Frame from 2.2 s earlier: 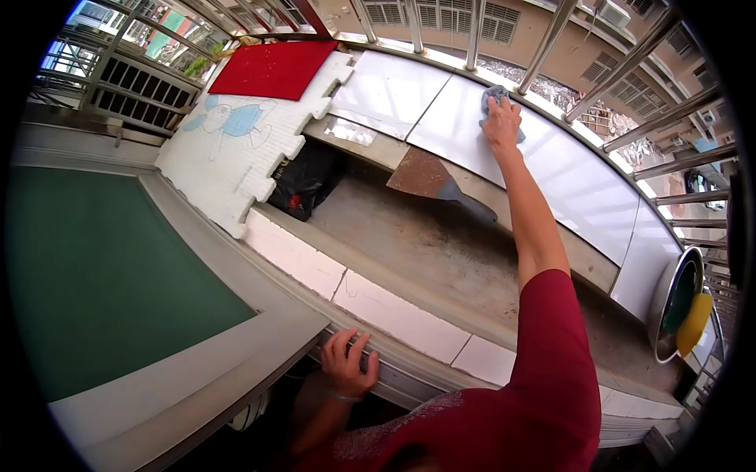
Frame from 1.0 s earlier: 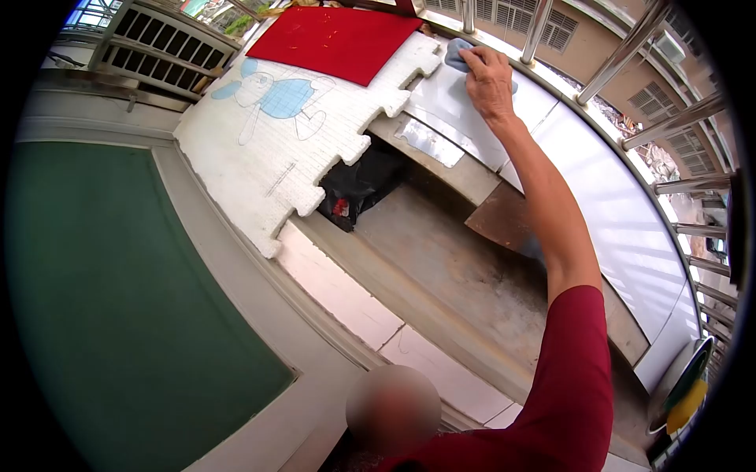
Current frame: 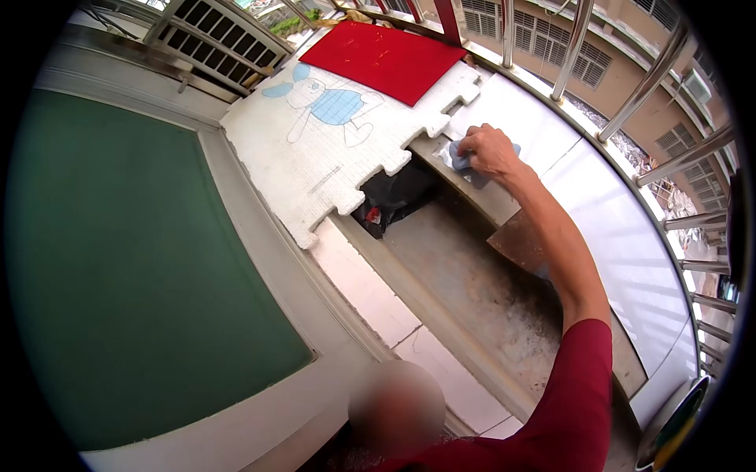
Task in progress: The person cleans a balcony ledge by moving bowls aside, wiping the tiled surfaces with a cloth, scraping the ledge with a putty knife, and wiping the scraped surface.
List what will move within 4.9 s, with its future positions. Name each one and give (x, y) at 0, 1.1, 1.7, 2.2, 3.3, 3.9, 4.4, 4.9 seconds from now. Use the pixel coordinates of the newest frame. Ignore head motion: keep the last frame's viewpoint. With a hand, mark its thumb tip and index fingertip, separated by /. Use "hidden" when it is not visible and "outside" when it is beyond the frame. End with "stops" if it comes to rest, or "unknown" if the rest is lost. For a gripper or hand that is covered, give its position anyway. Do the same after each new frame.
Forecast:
blue cleaning cloth: (468, 158) (499, 132) (602, 234) (487, 236) (631, 363) (633, 364) (516, 210) (467, 257)
right hand: (475, 149)/(461, 146) (503, 147)/(489, 130) (612, 238)/(608, 213) (486, 249)/(479, 238) (619, 371)/(627, 366) (618, 373)/(629, 364) (498, 225)/(504, 210) (476, 260)/(461, 258)

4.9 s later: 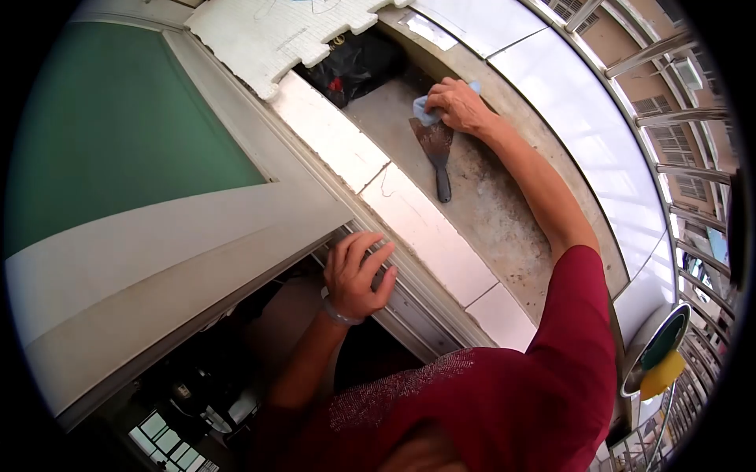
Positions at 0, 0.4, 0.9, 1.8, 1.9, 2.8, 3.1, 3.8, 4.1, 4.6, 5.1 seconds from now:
blue cleaning cloth: (435, 107) (469, 206) (486, 204) (489, 206) (478, 191) (466, 183) (458, 171) (537, 217) (650, 229) (592, 127) (594, 123)
rusty putty knife with gray handle: (438, 156) (438, 154) (454, 157) (498, 137) (492, 128) (508, 137) (503, 130) (510, 142) stops
right hand: (444, 110)/(428, 108) (438, 193)/(455, 191) (465, 192)/(478, 189) (482, 173)/(495, 178) (472, 158)/(485, 165) (481, 154)/(486, 165) (473, 142)/(481, 156) (540, 188)/(533, 198) (660, 217)/(661, 216) (583, 128)/(596, 129) (603, 123)/(602, 106)

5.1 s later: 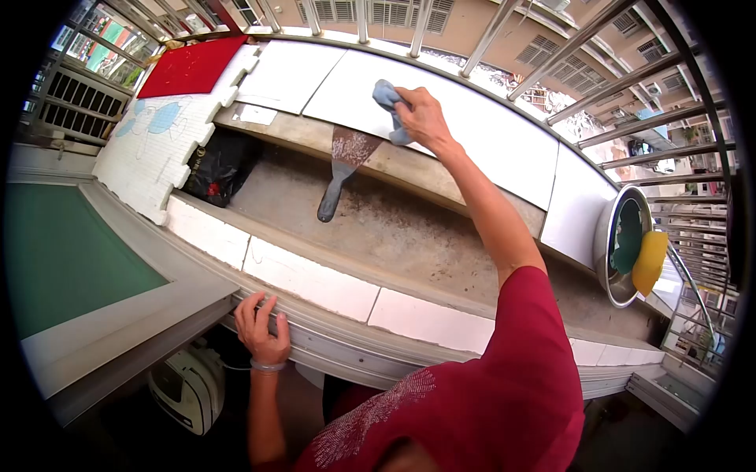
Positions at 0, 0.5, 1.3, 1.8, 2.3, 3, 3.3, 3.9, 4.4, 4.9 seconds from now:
blue cleaning cloth: (392, 109) (516, 123) (253, 117) (238, 196) (316, 219) (254, 206) (285, 213) (351, 212) (298, 191) (467, 251)
right hand: (398, 103)/(395, 89) (505, 125)/(519, 123) (267, 114)/(249, 111) (240, 196)/(236, 194) (312, 231)/(308, 231) (261, 210)/(249, 205) (286, 224)/(279, 219) (359, 213)/(351, 210) (304, 188)/(300, 185) (466, 245)/(460, 243)

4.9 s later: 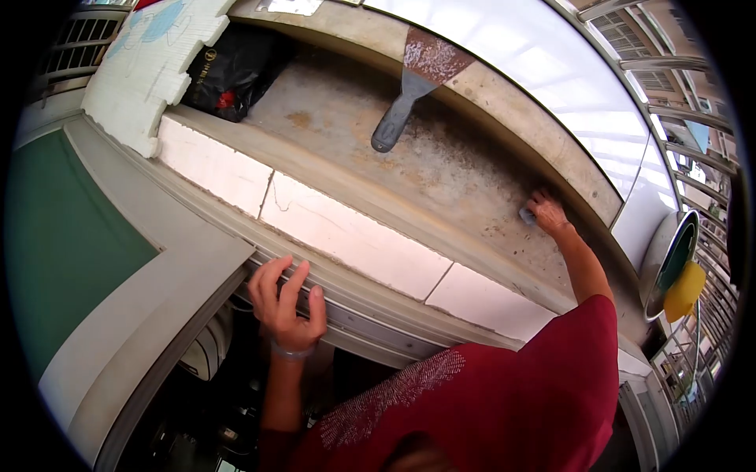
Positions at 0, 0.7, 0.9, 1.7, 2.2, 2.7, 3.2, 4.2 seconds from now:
blue cleaning cloth: (529, 214) (526, 201) (515, 202) (504, 213) (578, 263) (532, 261) (507, 254) (529, 467)
right hand: (530, 206)/(524, 202) (535, 206)/(527, 197) (527, 205)/(519, 195) (508, 221)/(502, 220) (578, 263)/(573, 257) (543, 267)/(533, 262) (525, 267)/(511, 253) outside/(534, 469)

